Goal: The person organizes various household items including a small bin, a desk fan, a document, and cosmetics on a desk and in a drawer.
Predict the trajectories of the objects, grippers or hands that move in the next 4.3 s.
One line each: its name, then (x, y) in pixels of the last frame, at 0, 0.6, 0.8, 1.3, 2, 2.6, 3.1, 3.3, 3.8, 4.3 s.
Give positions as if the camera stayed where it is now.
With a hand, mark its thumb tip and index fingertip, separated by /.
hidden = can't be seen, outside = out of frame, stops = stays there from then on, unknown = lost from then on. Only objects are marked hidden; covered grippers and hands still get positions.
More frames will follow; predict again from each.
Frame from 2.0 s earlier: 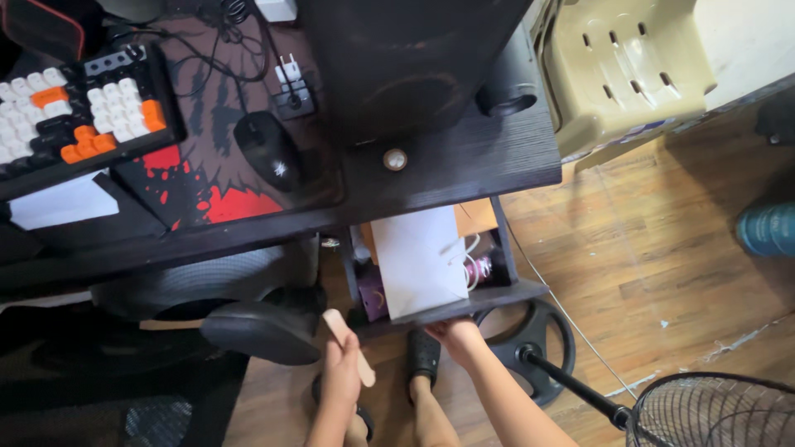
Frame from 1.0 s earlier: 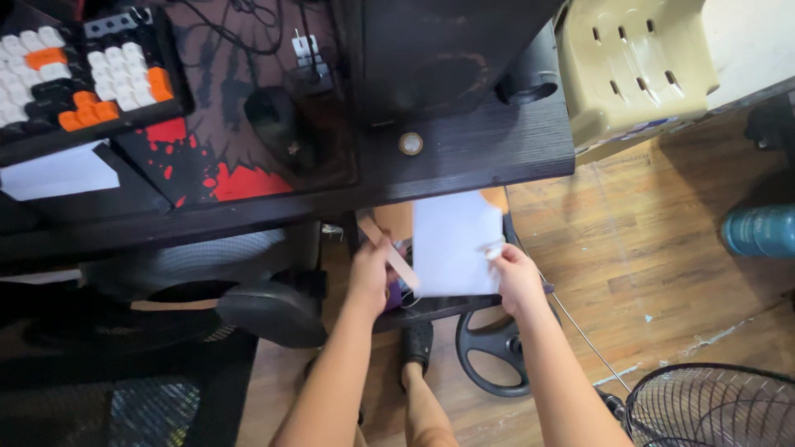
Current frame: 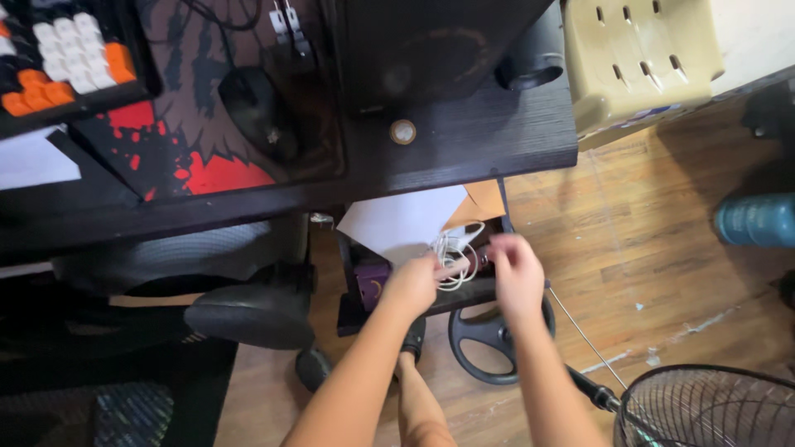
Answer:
black desk drawer: (429, 251) (434, 248) (425, 249) (417, 197) (404, 180) (404, 180) (404, 180) hidden hidden hidden
black office chair: (143, 329) (143, 329) (143, 329) (143, 329) (143, 329) (86, 264) (163, 215) (193, 194) (171, 253) (171, 253)
left hand: (434, 282)/(437, 269) (398, 324)/(396, 305) (384, 334)/(380, 326) (364, 237)/(350, 215) (344, 411)/(320, 367) outside outside outside outside outside
right hand: (497, 251)/(491, 245) (501, 292)/(544, 271) (500, 290)/(545, 274) (498, 190)/(520, 176) (390, 352)/(380, 339) (67, 444)/(37, 377) (39, 283)/(25, 244) (119, 304)/(107, 256) outside outside

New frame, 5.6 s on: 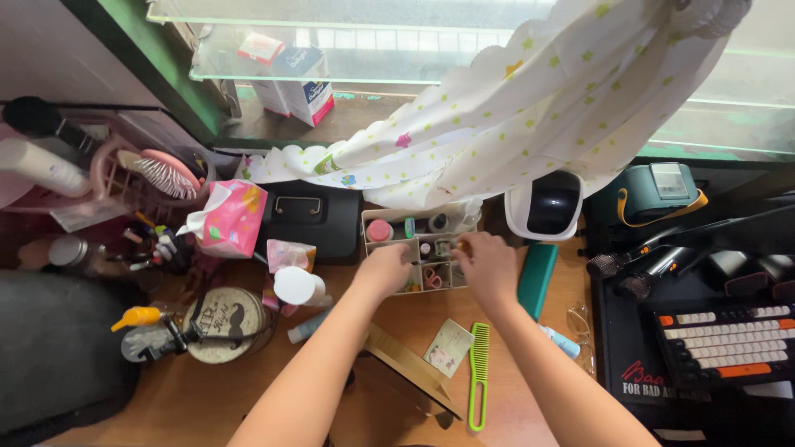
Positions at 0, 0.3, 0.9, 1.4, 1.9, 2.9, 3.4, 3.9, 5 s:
beige compartment organizer: (420, 248) (420, 248) (420, 248) (420, 248) (420, 248) (420, 248) (420, 248) (426, 242) (417, 211)
thin white cosmetic pencil: hidden hidden hidden (386, 255) (197, 261) hidden hidden hidden hidden
left hand: (409, 265)/(407, 254) (414, 268)/(415, 255) (466, 253)/(459, 248) (387, 259)/(386, 246) (180, 268)/(176, 260) (172, 251)/(135, 217) (379, 288)/(376, 254) (397, 242)/(386, 236) (400, 211)/(356, 199)
right hand: (454, 254)/(461, 245) (432, 256)/(435, 244) (458, 264)/(460, 252) (472, 266)/(466, 266) (248, 261)/(215, 244) (246, 301)/(226, 273) (480, 281)/(479, 255) (466, 297)/(483, 258) (450, 259)/(471, 221)

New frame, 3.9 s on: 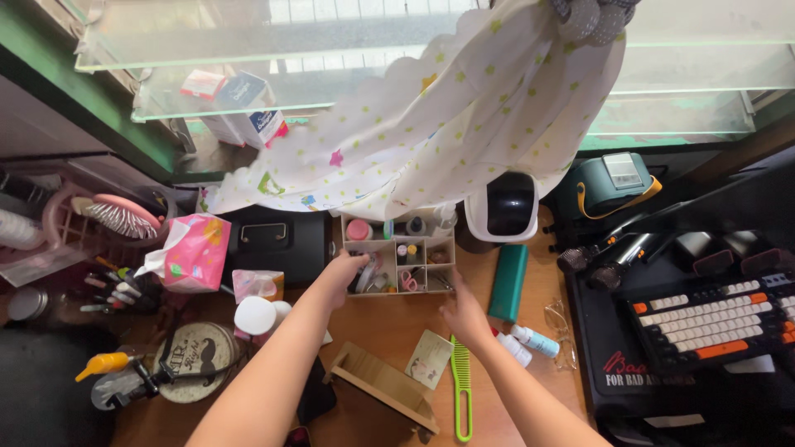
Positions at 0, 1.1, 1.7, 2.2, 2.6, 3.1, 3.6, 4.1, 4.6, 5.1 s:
beige compartment organizer: (397, 255) (387, 224) (391, 239) (394, 239) stops
teal glasses case: (508, 282) (508, 282) (508, 282) (508, 282) (508, 282) (506, 272) (461, 320) (316, 222) (304, 204) (304, 204)
pink tissue pack: (257, 287) (257, 287) (257, 287) (257, 287) (257, 287) (257, 287) (257, 287) (257, 287) (257, 287) (260, 266)
left hand: (369, 258)/(359, 252) (370, 226)/(327, 219) (371, 253)/(332, 236) (369, 256)/(335, 240) (402, 270)/(386, 246) (458, 307)/(449, 281) (388, 315)/(381, 287) (213, 343)/(216, 319) (185, 304)/(175, 271) (199, 267)/(208, 262)
right hand: (443, 306)/(456, 264) (425, 269)/(442, 228) (433, 293)/(450, 250) (432, 295)/(453, 252) (515, 269)/(534, 251) (487, 300)/(532, 262) (465, 350)/(458, 326) (320, 241)/(332, 201) (291, 260)/(287, 239) (296, 243)/(283, 233)

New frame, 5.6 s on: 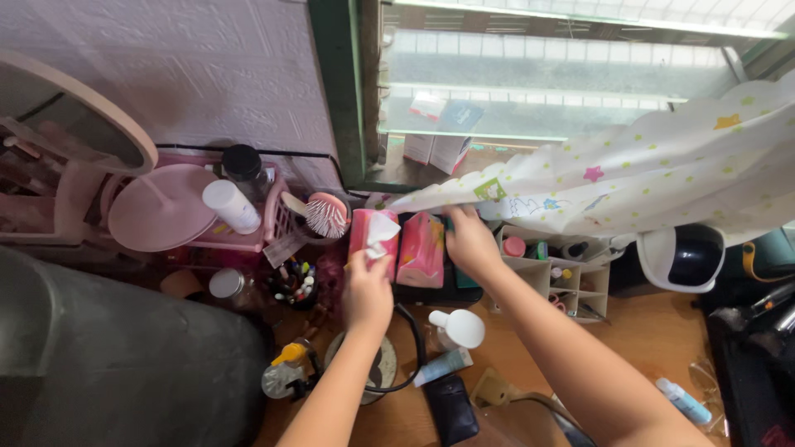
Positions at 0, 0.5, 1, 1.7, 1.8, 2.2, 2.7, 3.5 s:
left hand: (385, 279)/(388, 260) (388, 273)/(388, 248) (381, 286)/(389, 260) (384, 285)/(381, 264) (383, 287)/(379, 266) (406, 400)/(410, 374) (418, 405)/(416, 389) outside/(320, 446)
right hand: (451, 235)/(444, 214) (462, 268)/(457, 233) (454, 288)/(448, 232) (476, 285)/(462, 241) (478, 292)/(470, 243) (473, 390)/(478, 353) (429, 385)/(421, 363) (409, 433)/(398, 417)

